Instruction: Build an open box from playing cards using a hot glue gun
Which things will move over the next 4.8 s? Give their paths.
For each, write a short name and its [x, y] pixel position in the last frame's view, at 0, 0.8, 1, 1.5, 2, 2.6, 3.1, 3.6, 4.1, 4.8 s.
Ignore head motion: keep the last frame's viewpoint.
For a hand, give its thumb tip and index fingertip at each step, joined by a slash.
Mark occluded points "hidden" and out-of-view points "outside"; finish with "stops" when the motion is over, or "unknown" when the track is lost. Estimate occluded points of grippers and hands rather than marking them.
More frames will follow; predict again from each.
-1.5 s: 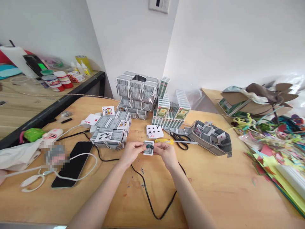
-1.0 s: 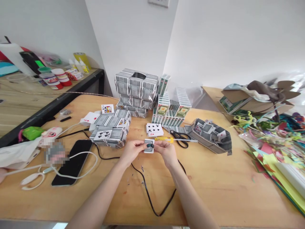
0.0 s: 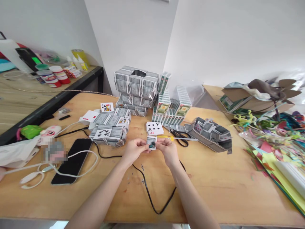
folded playing card: [152, 144] [151, 146] [151, 146] [152, 146] [148, 144] [149, 147] [148, 147] [146, 148] [150, 142] [151, 141]
left hand: [152, 146]/[149, 145] [147, 142]/[147, 139] [148, 144]/[150, 136] [149, 149]/[154, 140] [146, 138]/[147, 142] [146, 140]/[149, 144] [144, 141]/[142, 151] [142, 139]/[142, 149] [149, 143]/[151, 136] [151, 148]/[153, 134]
right hand: [154, 143]/[156, 141] [154, 142]/[155, 147] [154, 143]/[154, 147] [156, 143]/[154, 147] [150, 147]/[153, 150] [149, 152]/[148, 157] [147, 153]/[147, 159] [152, 146]/[147, 154] [156, 146]/[152, 139] [156, 146]/[154, 135]

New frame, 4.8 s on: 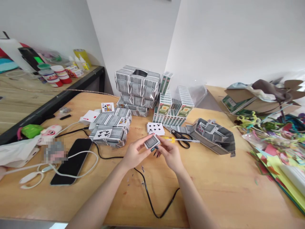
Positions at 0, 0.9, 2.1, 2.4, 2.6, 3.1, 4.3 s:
spades playing card: [155, 128] [142, 137] [143, 140] [143, 140] [142, 140] [141, 140] [136, 137]
yellow hot glue gun: [170, 139] [165, 142] [162, 139] [162, 139] [162, 138] [164, 138] [160, 143]
left hand: [151, 150]/[154, 135] [137, 137]/[137, 138] [137, 137]/[139, 137] [136, 137]/[138, 137] [136, 137]/[138, 137] [135, 136]/[136, 136] [128, 135]/[130, 136]
right hand: [157, 147]/[155, 136] [171, 141]/[176, 149] [162, 144]/[167, 148] [162, 144]/[166, 148] [163, 144]/[167, 148] [165, 143]/[168, 145] [160, 150]/[161, 149]

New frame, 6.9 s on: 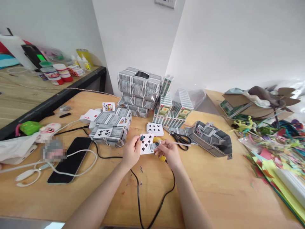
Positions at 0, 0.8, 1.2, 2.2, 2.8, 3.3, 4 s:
spades playing card: [147, 144] [150, 148] [149, 152] [152, 154] [152, 152] [173, 142] hidden
left hand: [140, 140]/[142, 140] [141, 139]/[148, 144] [151, 148]/[151, 143] [153, 149]/[151, 151] [152, 148]/[148, 153] [152, 147]/[154, 152] [151, 151]/[145, 160]
right hand: [158, 144]/[160, 147] [160, 143]/[162, 147] [159, 147]/[159, 149] [159, 147]/[159, 150] [159, 145]/[160, 148] [184, 139]/[185, 143] [159, 148]/[166, 152]

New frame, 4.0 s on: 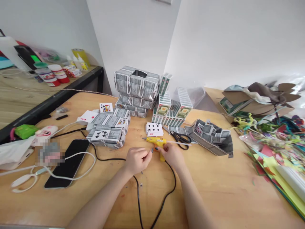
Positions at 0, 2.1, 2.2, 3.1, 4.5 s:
yellow hot glue gun: [159, 144] [225, 150] stops
open box made of playing cards: [212, 137] [206, 133] [206, 133] hidden [159, 142]
left hand: [151, 152]/[144, 161] [141, 143]/[138, 153] [143, 144]/[142, 150] [151, 155]/[150, 158] [139, 142]/[140, 130]
right hand: [159, 148]/[165, 153] [220, 144]/[220, 148] [221, 145]/[219, 148] unknown

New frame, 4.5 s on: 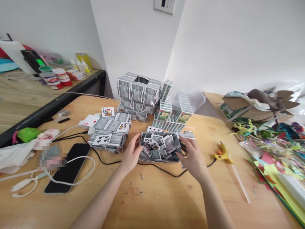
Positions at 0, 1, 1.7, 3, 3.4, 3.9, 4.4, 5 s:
open box made of playing cards: [160, 148] [160, 148] [159, 151] [162, 156] [158, 154] [154, 145] stops
folded playing card: hidden [177, 131] [182, 136] [185, 130] [187, 134] [183, 147] [169, 155] [167, 155]
left hand: [139, 147]/[141, 135] [140, 148]/[145, 142] [154, 136]/[155, 129] [147, 149]/[148, 154] [151, 160]/[149, 162] [157, 156]/[157, 159] [160, 158]/[161, 160] [160, 158]/[162, 160]
right hand: [179, 152]/[179, 138] [173, 136]/[172, 132] [182, 136]/[182, 129] [189, 134]/[188, 129] [191, 136]/[190, 135] [193, 148]/[186, 147] [178, 156]/[171, 155] [176, 155]/[171, 155]

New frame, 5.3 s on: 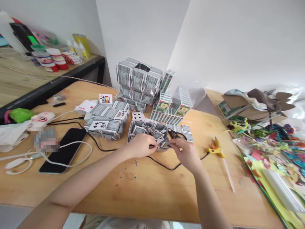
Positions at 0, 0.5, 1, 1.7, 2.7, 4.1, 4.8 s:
folded playing card: [163, 144] [159, 146] stops
right hand: [172, 145]/[167, 144] [167, 147]/[161, 147] [164, 147]/[161, 148] [163, 148]/[163, 151] [163, 147]/[164, 152] [163, 148]/[162, 152] [161, 149]/[160, 152]

